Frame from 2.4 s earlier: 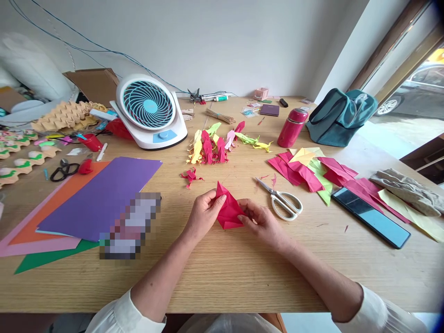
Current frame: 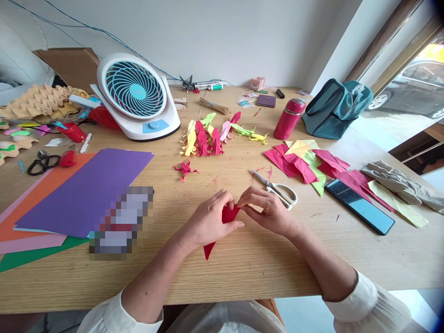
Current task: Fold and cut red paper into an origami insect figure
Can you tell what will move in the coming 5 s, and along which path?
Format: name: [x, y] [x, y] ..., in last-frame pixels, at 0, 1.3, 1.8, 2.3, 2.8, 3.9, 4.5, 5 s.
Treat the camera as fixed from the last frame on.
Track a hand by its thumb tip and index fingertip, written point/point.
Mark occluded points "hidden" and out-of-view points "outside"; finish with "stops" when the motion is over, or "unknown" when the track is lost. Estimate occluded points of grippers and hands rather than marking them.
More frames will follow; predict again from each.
red folded origami paper: [226, 216] [229, 208] [227, 207] [226, 208] [226, 207] [223, 209] [223, 228] [221, 230]
left hand: [240, 222]/[231, 212] [236, 206]/[236, 209] [234, 203]/[241, 202] [233, 203]/[245, 198] [233, 203]/[244, 199] [235, 204]/[239, 204] [242, 210]/[241, 210] [239, 205]/[237, 209]
right hand: [244, 206]/[236, 210] [246, 204]/[244, 202] [242, 202]/[240, 199] [242, 201]/[240, 199] [241, 199]/[239, 200] [242, 198]/[241, 202] stops

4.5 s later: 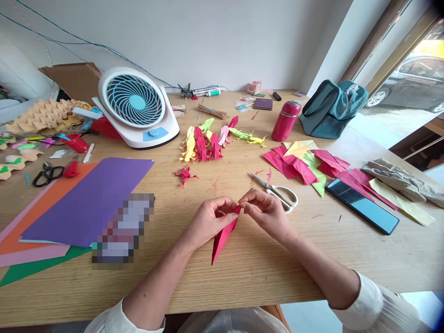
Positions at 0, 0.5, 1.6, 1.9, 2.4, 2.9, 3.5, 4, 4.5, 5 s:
red folded origami paper: [223, 233] [221, 235] [224, 228] [226, 227] [227, 229] [223, 237] [227, 236] [232, 228] [229, 226] [230, 221]
left hand: [242, 214]/[241, 214] [239, 209]/[237, 213] [234, 204]/[229, 205] [233, 204]/[230, 206] [236, 205]/[232, 207] [238, 211]/[235, 214] [236, 209]/[236, 209] [239, 219]/[233, 222] [233, 219]/[231, 228] [234, 212]/[235, 216]
right hand: [241, 204]/[241, 209] [237, 207]/[239, 209] [235, 206]/[233, 206] [229, 215]/[230, 213] [230, 214]/[231, 212] [229, 218]/[231, 211] [232, 213]/[234, 214] [237, 209]/[238, 209] [240, 212]/[234, 212] [240, 209]/[234, 208]

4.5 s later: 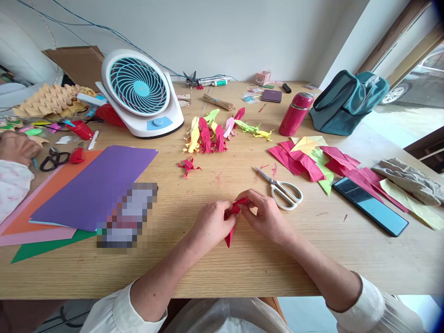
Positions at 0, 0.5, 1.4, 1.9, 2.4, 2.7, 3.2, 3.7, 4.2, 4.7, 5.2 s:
red folded origami paper: [232, 218] [233, 214] [230, 204] [232, 208] [234, 211] [234, 208] [232, 202] [232, 204] [240, 225] [243, 234] [236, 246]
left hand: [235, 212]/[234, 221] [237, 206]/[238, 209] [241, 198]/[237, 197] [245, 203]/[238, 206] [248, 212]/[241, 208] [245, 208]/[240, 208] [241, 206]/[237, 208] [242, 207]/[240, 207] [244, 216]/[241, 223] [240, 216]/[241, 219] [231, 230]/[238, 235]
right hand: [243, 206]/[237, 205] [244, 202]/[237, 201] [242, 209]/[236, 208] [239, 214]/[237, 215] [236, 222]/[233, 218] [234, 228]/[231, 225] [235, 229]/[228, 229] [236, 226]/[232, 227] [238, 206]/[238, 208] [256, 210]/[254, 209] [262, 266]/[254, 264]

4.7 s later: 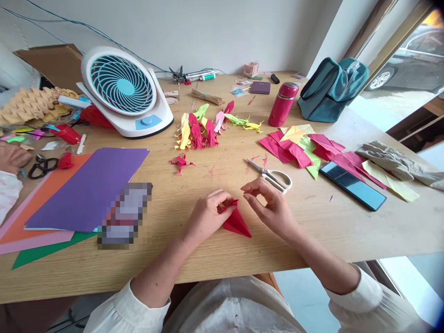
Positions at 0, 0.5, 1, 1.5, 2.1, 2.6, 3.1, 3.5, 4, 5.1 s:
red folded origami paper: [236, 221] [230, 233] [228, 235] [228, 234] [226, 234] [226, 236] [225, 232] [225, 233] [223, 232] [222, 230]
left hand: [233, 205]/[234, 208] [225, 219]/[232, 222] [217, 222]/[231, 227] [215, 226]/[226, 224] [215, 228]/[228, 228] [223, 234]/[234, 231] [220, 251]/[235, 228] [223, 256]/[234, 231] [226, 257]/[232, 235] [228, 254]/[231, 236]
right hand: [246, 198]/[244, 196] [255, 248]/[248, 247] [244, 259]/[237, 253] [243, 257]/[235, 243] [239, 261]/[233, 249] [240, 261]/[232, 248] [241, 262]/[233, 250] [244, 267]/[237, 254] [242, 270]/[236, 252] [240, 267]/[236, 254]

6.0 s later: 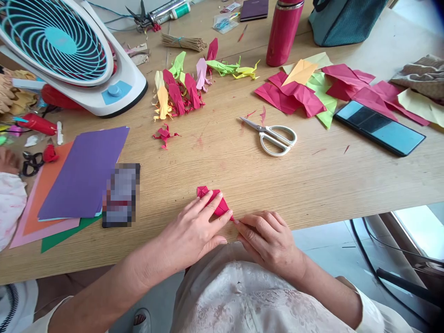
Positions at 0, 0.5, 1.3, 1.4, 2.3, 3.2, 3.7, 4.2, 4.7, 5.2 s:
red folded origami paper: [218, 203] [218, 203] [227, 211] [231, 213] [233, 218] [229, 216] [225, 216] [221, 214] [222, 203] [249, 183]
left hand: [223, 238]/[231, 212] [224, 238]/[233, 215] [224, 204]/[221, 205] [227, 206]/[222, 210] [233, 211]/[233, 222] [231, 210]/[233, 221] [220, 207]/[222, 216] [210, 203]/[215, 207] [216, 196]/[217, 199] [238, 186]/[229, 161]
right hand: [242, 235]/[235, 225] [244, 234]/[237, 228] [248, 223]/[243, 207] [244, 218]/[241, 206] [241, 216]/[241, 222] [243, 215]/[240, 220] [243, 213]/[241, 217] [242, 214]/[240, 217] [247, 212]/[244, 213] [249, 188]/[255, 191]

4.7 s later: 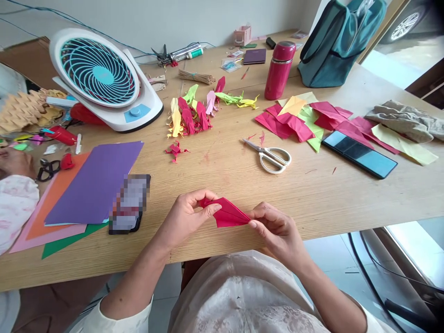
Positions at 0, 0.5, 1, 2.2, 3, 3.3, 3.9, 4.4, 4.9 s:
red folded origami paper: [227, 212] [251, 195] [245, 192] [237, 205] [237, 200] [238, 197] [239, 195] [243, 196] [244, 195]
left hand: [222, 206]/[222, 208] [242, 197]/[234, 176] [235, 198]/[241, 183] [237, 209]/[234, 184] [231, 207]/[230, 181] [233, 205]/[232, 189] [230, 205]/[234, 195] [229, 205]/[238, 195] [230, 203]/[239, 193]
right hand: [249, 221]/[247, 222] [251, 200]/[256, 203] [250, 202]/[258, 177] [247, 198]/[238, 192] [245, 191]/[241, 195] [245, 188]/[241, 191] [245, 189]/[251, 191] [243, 185]/[246, 188] [247, 186]/[246, 184]

